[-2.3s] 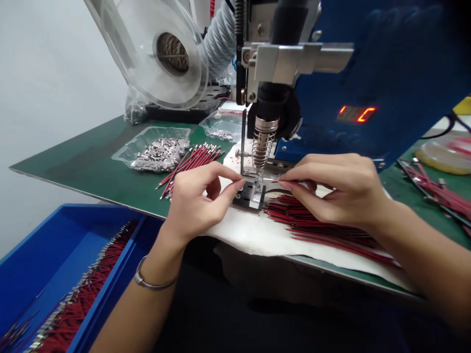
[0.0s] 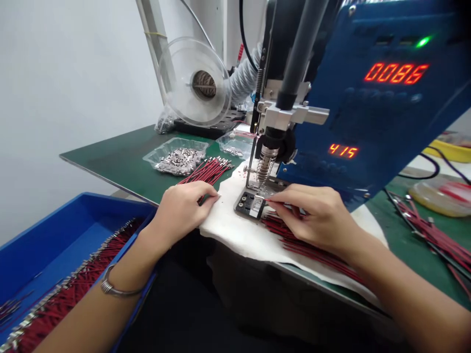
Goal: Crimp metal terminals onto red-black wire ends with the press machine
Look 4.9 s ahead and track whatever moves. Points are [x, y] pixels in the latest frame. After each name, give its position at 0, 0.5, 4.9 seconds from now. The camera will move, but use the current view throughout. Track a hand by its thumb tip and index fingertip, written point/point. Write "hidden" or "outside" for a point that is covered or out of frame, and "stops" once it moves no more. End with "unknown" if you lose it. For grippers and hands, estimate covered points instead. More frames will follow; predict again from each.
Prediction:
red-black wire with metal terminal: [268, 201] [216, 249] hidden
left hand: [216, 196]/[217, 198] [232, 289]/[246, 268] [193, 253]/[193, 244]
right hand: [276, 206]/[269, 207] [226, 253]/[220, 269] unknown

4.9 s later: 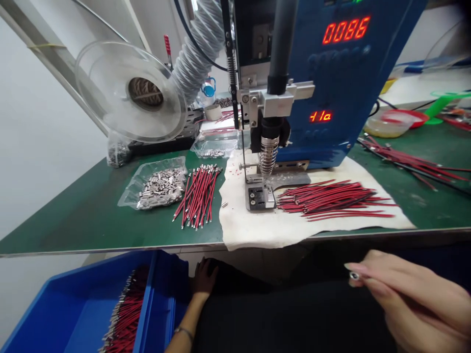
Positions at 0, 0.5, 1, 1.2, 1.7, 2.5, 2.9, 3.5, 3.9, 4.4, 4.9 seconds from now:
red-black wire with metal terminal: hidden hidden [319, 257] [321, 238] [289, 187] [273, 185] stops
left hand: [215, 268]/[211, 260] [216, 268]/[211, 262] [243, 271]/[245, 261] [272, 305]/[272, 294] [231, 184]/[232, 195] [257, 193]/[245, 196] [255, 192]/[244, 196] [248, 189]/[242, 196] [244, 188]/[238, 196] [226, 177]/[222, 185] [226, 177]/[222, 186]

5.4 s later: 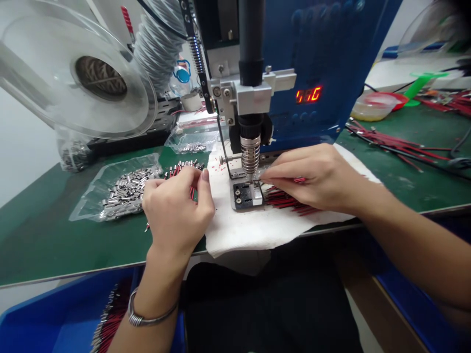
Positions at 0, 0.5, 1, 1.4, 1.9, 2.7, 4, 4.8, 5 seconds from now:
red-black wire with metal terminal: [260, 180] [260, 180] [260, 180] [269, 180] [263, 275] [225, 232] [185, 195] hidden hidden
left hand: [205, 176]/[203, 186] [206, 177]/[204, 186] [207, 178]/[204, 188] [202, 184]/[203, 195] [297, 298]/[313, 311] [229, 273]/[235, 290] [184, 190]/[175, 206] [212, 205]/[214, 207] [211, 205]/[211, 208]
right hand: [268, 182]/[262, 183] [268, 179]/[261, 182] [270, 180]/[262, 183] [286, 185]/[273, 187] [274, 287]/[269, 301] [277, 271]/[275, 267] [242, 268]/[241, 239] [239, 270]/[241, 239] [239, 271]/[242, 239]

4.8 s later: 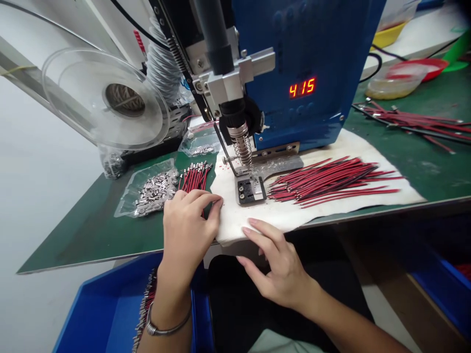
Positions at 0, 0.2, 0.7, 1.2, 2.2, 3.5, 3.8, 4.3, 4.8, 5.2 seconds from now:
small metal terminal: [222, 200] [221, 200] [227, 203] [248, 208] [246, 219] hidden hidden hidden hidden hidden
left hand: [219, 201]/[221, 202] [218, 201]/[218, 204] [222, 204]/[223, 204] [243, 210]/[241, 209] [249, 221]/[246, 220] [166, 185]/[165, 183] [187, 179]/[188, 177] [207, 200]/[206, 201] [215, 215]/[215, 218] [221, 214]/[217, 218]
right hand: [245, 257]/[244, 230] [245, 258]/[244, 230] [245, 257]/[244, 231] [246, 257]/[245, 229] [245, 256]/[245, 229] [245, 258]/[244, 231] [246, 261]/[244, 233] [306, 172]/[296, 175] [281, 179]/[276, 187] [276, 179]/[274, 186]

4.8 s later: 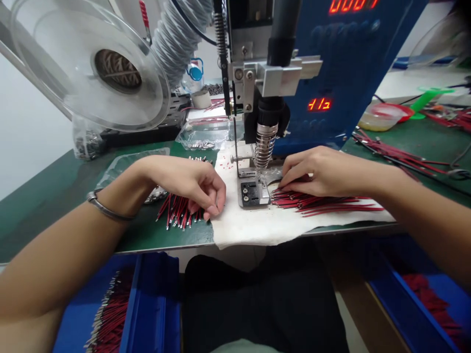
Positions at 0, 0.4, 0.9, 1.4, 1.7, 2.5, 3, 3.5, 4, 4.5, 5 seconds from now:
small metal terminal: hidden hidden [228, 201] [234, 199] [238, 196] [251, 189] [253, 176] stops
left hand: [220, 215]/[217, 218] [228, 215]/[223, 218] [228, 211]/[234, 213] [233, 195]/[237, 203] [237, 196]/[254, 201] [249, 195]/[253, 198] [255, 177]/[242, 196] [257, 175]/[243, 189] stops
right hand: [286, 186]/[279, 193] [281, 185]/[277, 192] [279, 183]/[279, 191] [277, 176]/[272, 179] [272, 177]/[269, 181] [269, 181]/[272, 185] [267, 181]/[268, 184] [268, 180]/[268, 185] [270, 181]/[271, 184] [269, 180]/[270, 184] [266, 181]/[270, 184]

